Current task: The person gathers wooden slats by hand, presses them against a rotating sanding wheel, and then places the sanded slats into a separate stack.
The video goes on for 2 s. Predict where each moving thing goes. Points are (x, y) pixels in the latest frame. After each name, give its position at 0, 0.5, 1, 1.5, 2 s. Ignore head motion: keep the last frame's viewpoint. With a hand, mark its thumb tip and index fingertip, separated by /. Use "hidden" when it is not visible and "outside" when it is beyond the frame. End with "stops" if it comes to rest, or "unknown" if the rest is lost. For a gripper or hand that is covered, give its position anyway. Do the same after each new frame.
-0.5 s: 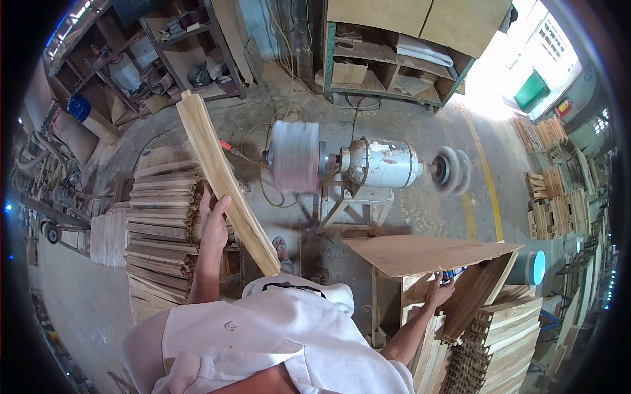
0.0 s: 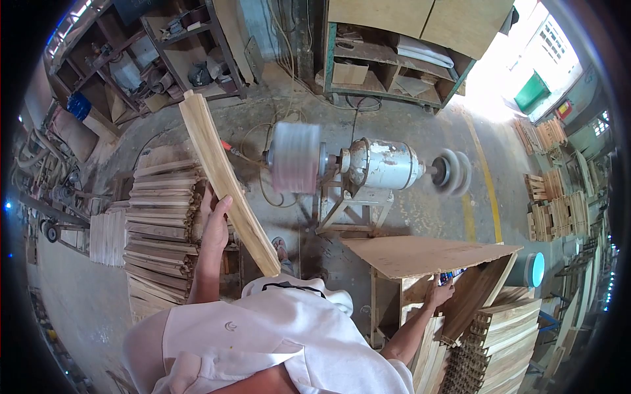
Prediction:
bundle of curved wooden slats: (224, 185) (221, 183) (226, 183) (293, 189) (291, 161)
left hand: (227, 197)/(223, 176) (222, 193)/(218, 174) (229, 193)/(227, 175) (281, 191)/(303, 188) (262, 145)/(314, 145)
right hand: (438, 273)/(452, 277) (440, 275)/(450, 279) (429, 285)/(441, 289) (317, 277)/(331, 248) (311, 257)/(305, 243)

